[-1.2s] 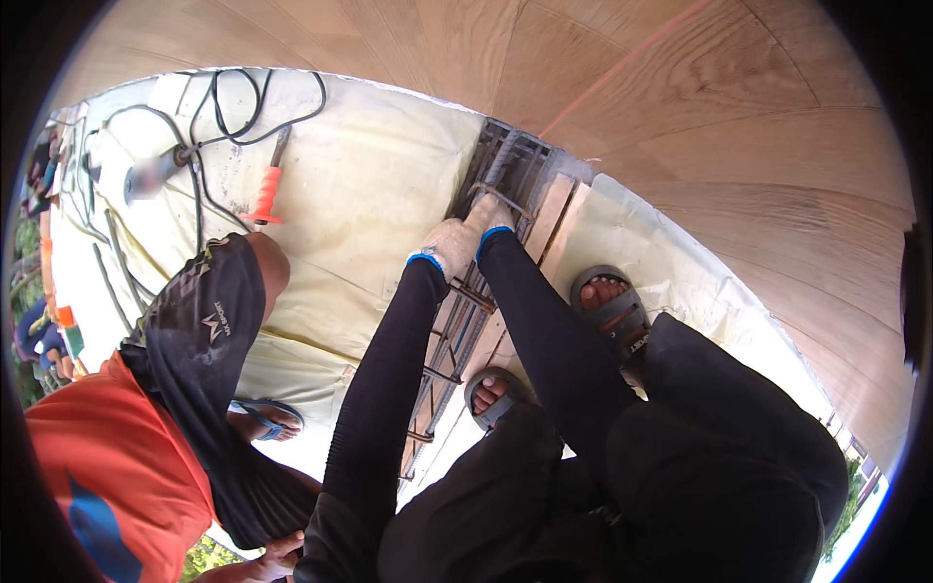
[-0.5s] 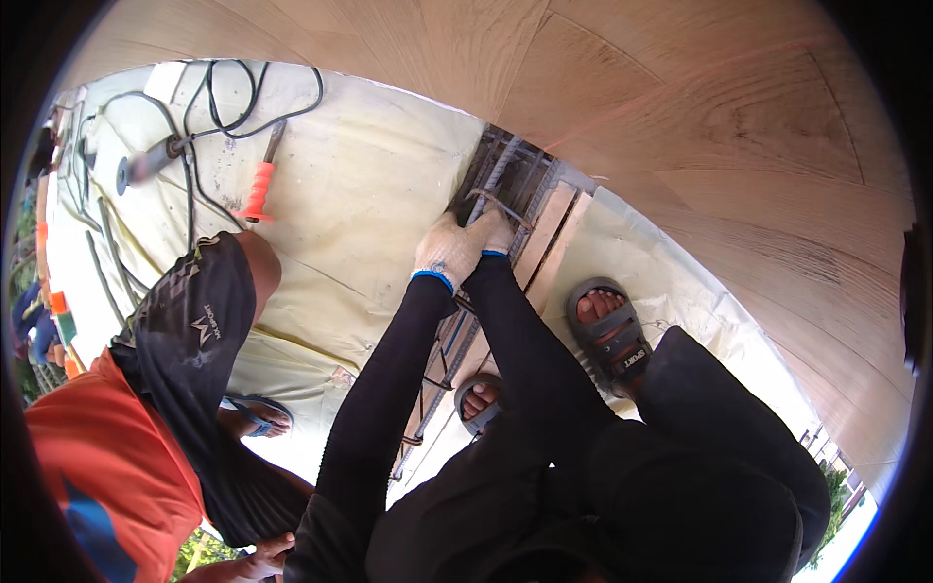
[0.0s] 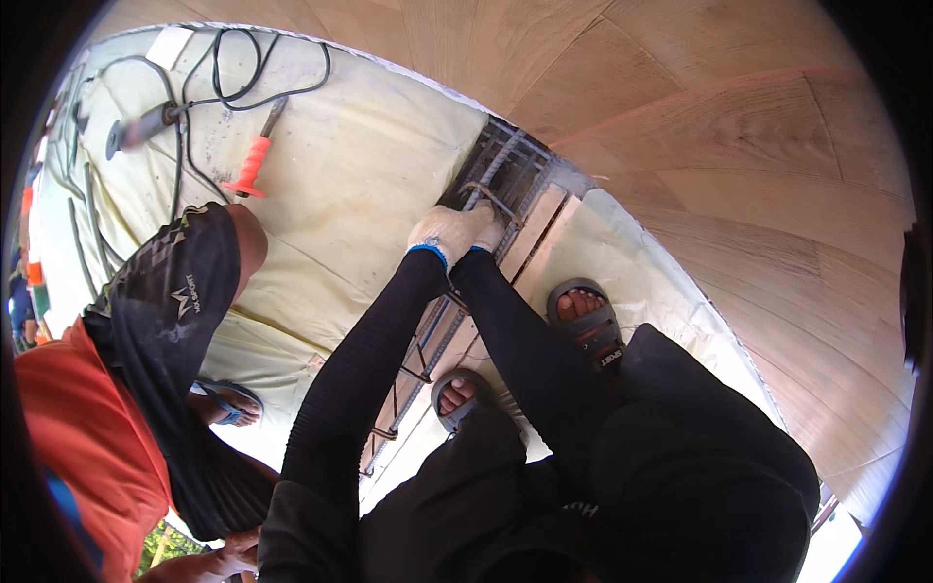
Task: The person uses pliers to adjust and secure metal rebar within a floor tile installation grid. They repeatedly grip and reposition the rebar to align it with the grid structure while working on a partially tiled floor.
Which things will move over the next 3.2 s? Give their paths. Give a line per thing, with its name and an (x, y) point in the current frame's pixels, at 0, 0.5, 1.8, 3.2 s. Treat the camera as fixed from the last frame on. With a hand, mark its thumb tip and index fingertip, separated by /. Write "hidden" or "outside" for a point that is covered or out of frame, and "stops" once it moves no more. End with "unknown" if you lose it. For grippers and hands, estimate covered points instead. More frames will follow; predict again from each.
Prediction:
left hand: (489, 210)/(456, 228) (479, 202)/(465, 178) (432, 154)/(448, 153) (408, 252)/(408, 235)
right hand: (450, 211)/(452, 214) (436, 220)/(443, 221) (437, 260)/(443, 243) (525, 191)/(496, 216)

